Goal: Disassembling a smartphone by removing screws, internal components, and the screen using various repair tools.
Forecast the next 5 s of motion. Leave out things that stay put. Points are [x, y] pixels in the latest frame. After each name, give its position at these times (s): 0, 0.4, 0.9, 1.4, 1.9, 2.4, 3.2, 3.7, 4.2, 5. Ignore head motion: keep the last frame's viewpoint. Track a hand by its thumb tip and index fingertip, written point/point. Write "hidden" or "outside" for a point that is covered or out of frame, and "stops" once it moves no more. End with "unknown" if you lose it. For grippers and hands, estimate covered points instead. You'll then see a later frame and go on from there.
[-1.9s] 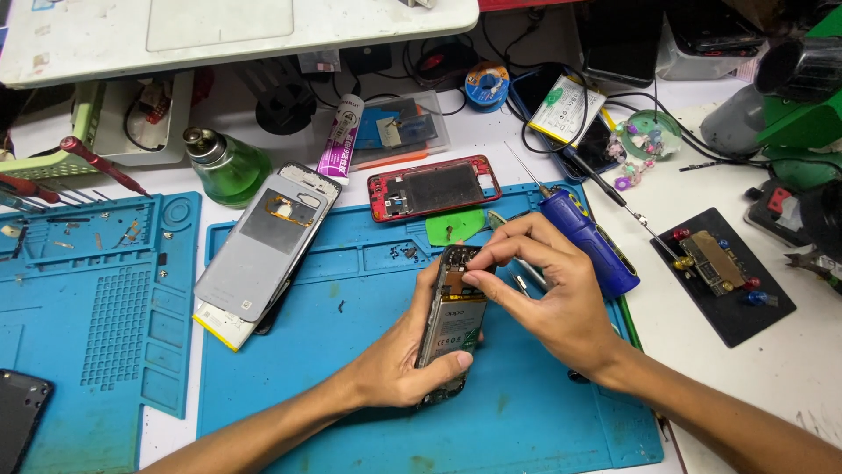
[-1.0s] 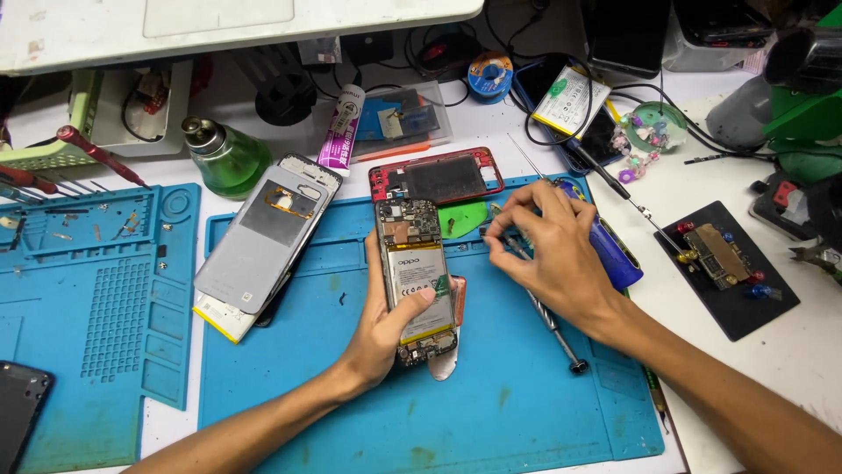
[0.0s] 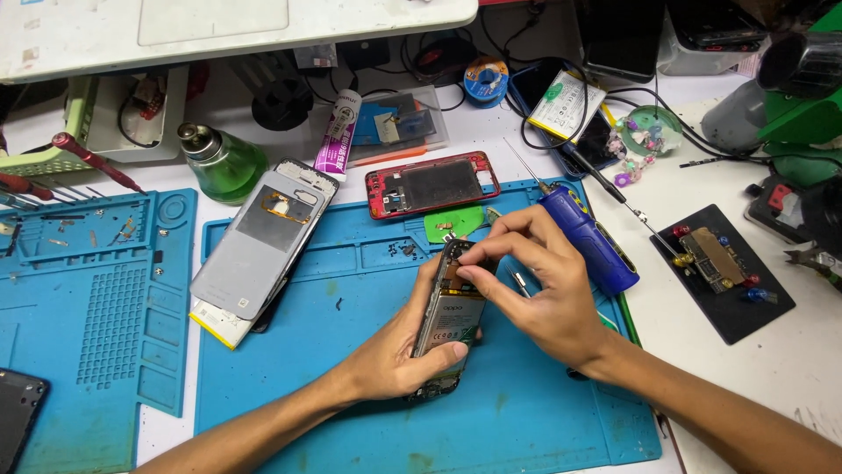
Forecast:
black smartphone with open back: [447, 316] [449, 317] [448, 319] [400, 278] [414, 282] [425, 285] [429, 296] [417, 292] [415, 280] [417, 280]
silver OPPO battery with yellow edges: [451, 324] [453, 325] [452, 328] [404, 286] [418, 291] [424, 299] [428, 310] [416, 303] [463, 303] [538, 201]
phone motherboard: [457, 263] [457, 264] [458, 267] [388, 220] [407, 222] [430, 230] [444, 239] [431, 233] [417, 221] [420, 221]
small charging port board: hidden hidden hidden [418, 345] [423, 349] [422, 356] [417, 365] [405, 362] [416, 351] [415, 352]
left hand: [462, 344]/[462, 258] [467, 346]/[464, 257] [466, 343]/[464, 255] [415, 285]/[387, 236] [430, 293]/[409, 237] [393, 256]/[438, 236] [395, 273]/[460, 266] [394, 252]/[470, 280] [389, 254]/[447, 232] [394, 264]/[437, 230]
right hand: [465, 270]/[465, 256] [466, 270]/[466, 263] [467, 274]/[469, 269] [496, 223]/[502, 217] [503, 250]/[482, 232] [470, 295]/[444, 284] [468, 305]/[454, 309] [456, 320]/[442, 302] [499, 288]/[496, 294] [548, 211]/[535, 215]

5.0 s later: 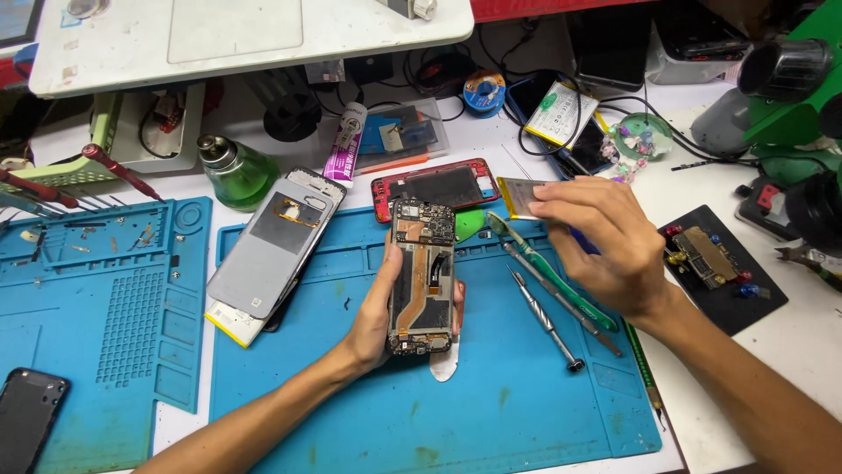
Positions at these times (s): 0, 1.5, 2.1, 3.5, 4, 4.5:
black smartphone with open back: [422, 276] [407, 262] [415, 279] [388, 290] [413, 285] [360, 278]
silver OPPO battery with yellow edges: [534, 199] [436, 176] [445, 180] stops
phone motherboard: [425, 221] [397, 209] [414, 226] hidden [385, 239] [346, 227]
flat metal pry tool with orange-black label: [447, 353] [447, 353] [447, 353] [491, 235] [471, 246] [474, 277]
small charging port board: [421, 345] [419, 323] [419, 346] hidden [399, 360] [397, 367]
left hand: [401, 261]/[440, 231] [373, 253]/[431, 229] [378, 244]/[403, 219] [355, 232]/[404, 207] [380, 239]/[375, 220] [338, 223]/[323, 202]
right hand: [544, 208]/[531, 212] [453, 181]/[450, 180] [507, 255]/[506, 246] [484, 277]/[477, 284] [490, 291]/[474, 255] [417, 364]/[415, 350]

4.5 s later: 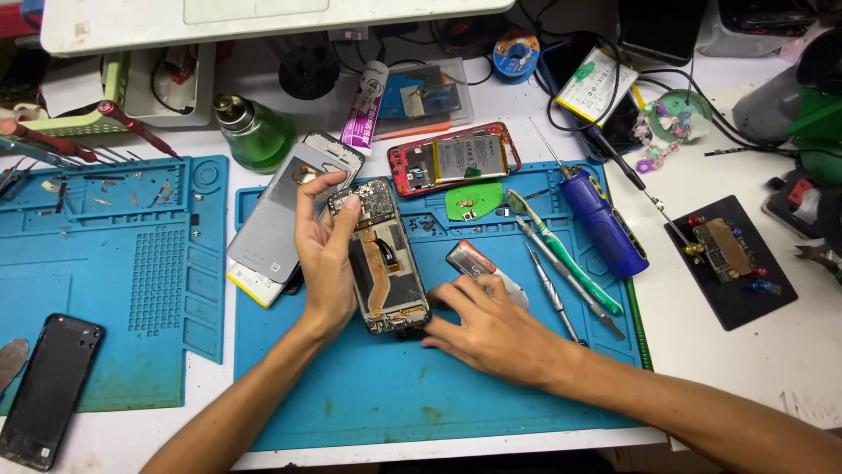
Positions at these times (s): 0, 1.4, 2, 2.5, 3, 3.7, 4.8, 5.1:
black smartphone with open back: [380, 255] [437, 287] [443, 288] [442, 288] [444, 284] [391, 266] [432, 309] [435, 309]
phone motherboard: [368, 204] [439, 237] [448, 238] [456, 214] [474, 148] stops
flat metal pry tool with orange-black label: [484, 271] [484, 271] [484, 271] [484, 271] [484, 271] [478, 296] [589, 244] [586, 250]
small charging port board: [410, 336] [458, 186] stops
left hand: [361, 200]/[346, 177] [434, 258]/[424, 199] [440, 258]/[437, 198] [439, 258]/[420, 188] [425, 242]/[430, 209] [360, 201]/[435, 196] [392, 249]/[472, 245] [397, 252]/[473, 246]
right hand: [430, 337]/[429, 324] [467, 224]/[457, 220] [468, 231]/[468, 230] [473, 204]/[466, 200] [501, 158]/[496, 143] [489, 300]/[497, 288] [508, 259]/[508, 247] [502, 263]/[504, 259]

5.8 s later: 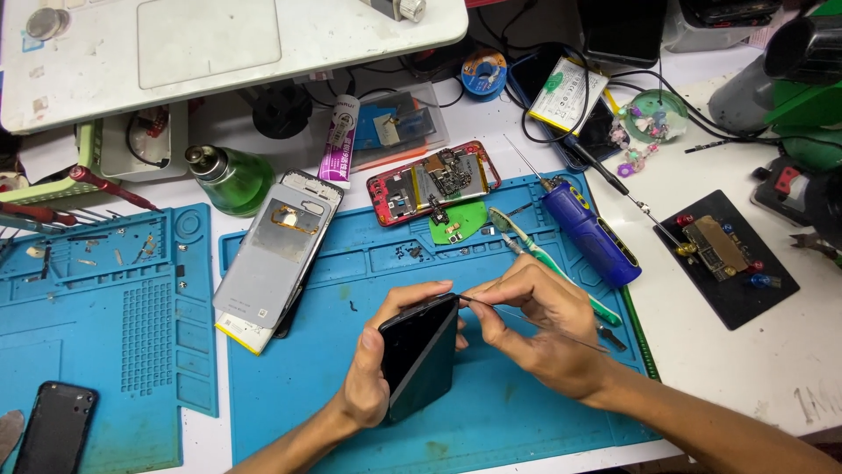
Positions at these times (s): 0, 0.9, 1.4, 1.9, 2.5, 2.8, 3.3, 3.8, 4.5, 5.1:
flat metal pry tool with orange-black label: [537, 325] [529, 323] [538, 276] [536, 269] [534, 275] [537, 278] [535, 287] [523, 289] [512, 286] [510, 297]
left hand: [371, 332]/[447, 289] [367, 337]/[440, 288] [371, 314]/[447, 296] [368, 290]/[456, 297] [377, 299]/[455, 299] [375, 288]/[456, 308] [371, 277]/[448, 295] [395, 265]/[449, 293] [396, 270]/[438, 302] [404, 271]/[441, 305]
right hand: [477, 310]/[478, 299] [463, 305]/[461, 297] [473, 297]/[470, 288] [472, 295]/[465, 300] [475, 299]/[468, 288] [477, 306]/[469, 298] [474, 291]/[471, 285] [467, 292]/[459, 279] [465, 288]/[457, 281] [460, 288]/[449, 281]

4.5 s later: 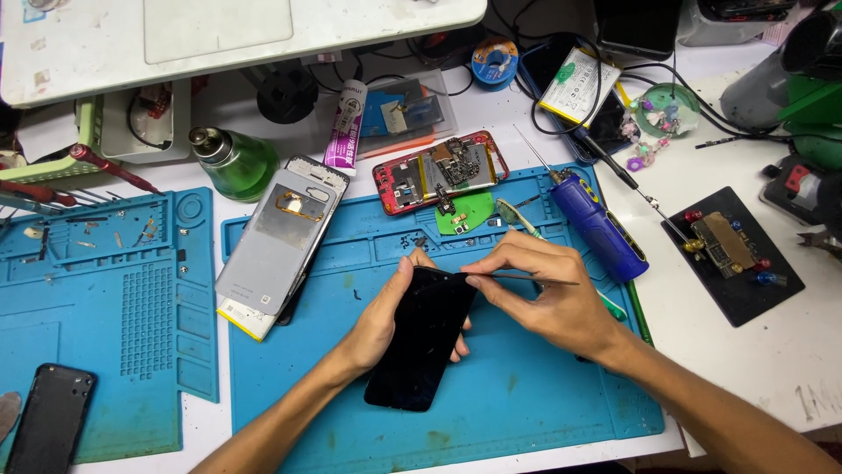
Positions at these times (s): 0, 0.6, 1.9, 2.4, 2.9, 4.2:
black smartphone with open back: [421, 338] [422, 338] [428, 337] [425, 336] [432, 340] [400, 300]
flat metal pry tool with orange-black label: [524, 276] [522, 288] [557, 286] [540, 318] [543, 343] [500, 304]
left hand: [405, 258]/[446, 292] [414, 259]/[449, 295] [422, 313]/[419, 301] [409, 324]/[402, 313] [433, 352]/[410, 339] [380, 290]/[362, 290]
right hand: [475, 279]/[467, 271] [469, 278]/[459, 271] [486, 281]/[480, 269] [469, 299]/[468, 286] [468, 311]/[472, 302] [454, 308]/[448, 303]

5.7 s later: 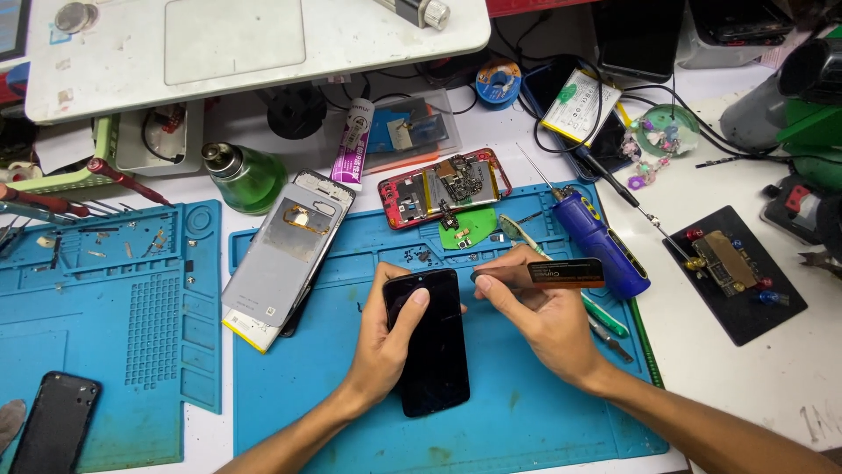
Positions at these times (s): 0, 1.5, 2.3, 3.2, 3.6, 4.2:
black smartphone with open back: [429, 342] [436, 354] [430, 361] [434, 362] [431, 356] [433, 365]
flat metal pry tool with orange-black label: [542, 274] [543, 292] [543, 320] [555, 280] [551, 282] [555, 295]
left hand: [424, 292]/[416, 298] [392, 306]/[456, 297] [390, 341]/[457, 303] [387, 323]/[465, 323] [387, 322]/[465, 309] [390, 316]/[463, 331]
right hand: [484, 284]/[481, 279] [480, 291]/[471, 293] [471, 303]/[466, 296] [489, 314]/[479, 308] [483, 302]/[474, 299] [486, 322]/[481, 316]

